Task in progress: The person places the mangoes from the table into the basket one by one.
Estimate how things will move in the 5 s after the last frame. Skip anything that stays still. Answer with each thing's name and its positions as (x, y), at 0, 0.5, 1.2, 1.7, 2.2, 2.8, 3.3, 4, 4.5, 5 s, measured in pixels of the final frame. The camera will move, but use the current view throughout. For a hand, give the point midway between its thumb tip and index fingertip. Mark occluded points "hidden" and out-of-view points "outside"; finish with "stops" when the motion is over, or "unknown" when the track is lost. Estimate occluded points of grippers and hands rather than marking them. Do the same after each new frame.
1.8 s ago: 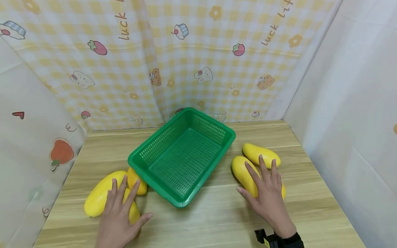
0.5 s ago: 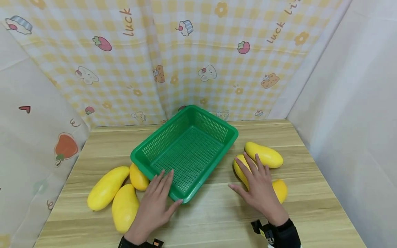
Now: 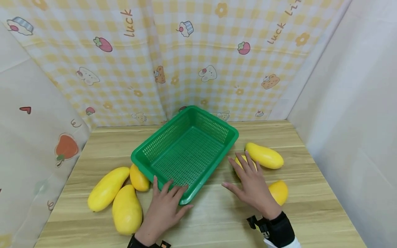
green plastic basket: (186, 154) (186, 154) (186, 154) (186, 153) (186, 154) (189, 156) (191, 159) (194, 162) (196, 166) (200, 171)
left hand: (188, 198) (189, 200) (190, 199) (190, 199) (190, 199) (187, 202) (185, 205) (180, 208) (177, 213) (173, 217)
right hand: (224, 172) (214, 173) (211, 169) (211, 168) (211, 168) (211, 173) (212, 178) (214, 185) (214, 193) (215, 203)

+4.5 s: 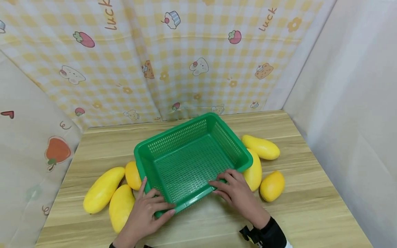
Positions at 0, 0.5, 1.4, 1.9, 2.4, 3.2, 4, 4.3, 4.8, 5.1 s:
green plastic basket: (190, 163) (194, 168) (199, 176) (201, 179) (203, 183) stops
large yellow mango: (122, 208) (122, 208) (122, 208) (122, 208) (122, 208) (122, 208) (122, 208) (130, 205) stops
left hand: (172, 212) (169, 215) (165, 222) (164, 226) (165, 232) (152, 213) (121, 201) (125, 198) (128, 198) (128, 199)
right hand: (209, 189) (210, 199) (208, 213) (208, 220) (209, 226) (265, 184) (254, 186) stops

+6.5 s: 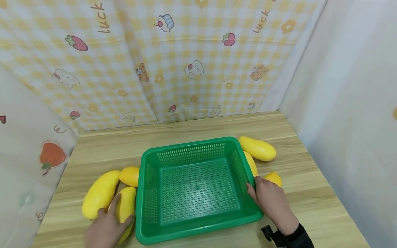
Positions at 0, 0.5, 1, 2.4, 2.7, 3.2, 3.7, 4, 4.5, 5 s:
large yellow mango: (123, 212) (121, 205) (117, 194) (156, 163) (166, 160) (177, 159) (185, 164) (185, 166) (184, 168) (181, 169)
left hand: (123, 205) (118, 203) (114, 194) (149, 165) (158, 161) (172, 161) (181, 166) (181, 168) stops

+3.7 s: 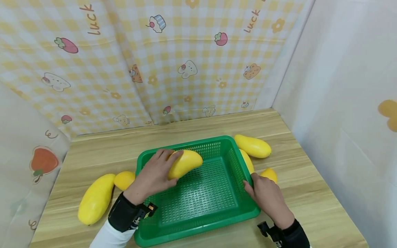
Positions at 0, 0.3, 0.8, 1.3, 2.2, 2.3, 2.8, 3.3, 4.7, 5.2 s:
large yellow mango: (181, 164) (181, 166) (180, 168) (178, 169) (175, 172) stops
left hand: (177, 167) (178, 168) (178, 171) (177, 171) (175, 174) (175, 174) (175, 173) (176, 173) (148, 161) (124, 169)

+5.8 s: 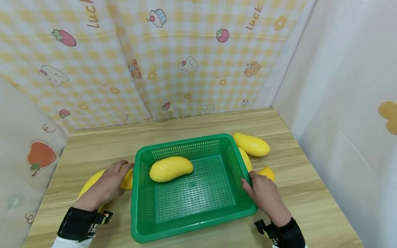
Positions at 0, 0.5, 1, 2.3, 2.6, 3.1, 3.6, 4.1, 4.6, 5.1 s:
small orange-yellow mango: (127, 178) (126, 179) (128, 179) (123, 171) (118, 169) (119, 159) (136, 151) (158, 151) (175, 150) (194, 148)
left hand: (125, 177) (125, 176) (127, 178) (117, 173) (111, 171) (112, 161) (130, 152) (152, 151) (170, 152) (190, 151)

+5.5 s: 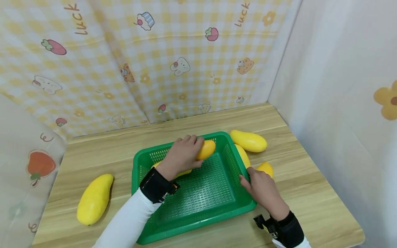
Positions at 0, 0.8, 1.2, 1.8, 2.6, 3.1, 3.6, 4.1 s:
small orange-yellow mango: (204, 149) (212, 154) (214, 157) (214, 160) (213, 159) (207, 160) stops
left hand: (200, 153) (210, 154) (211, 157) (211, 160) (209, 159) (206, 156) (194, 157) (157, 151)

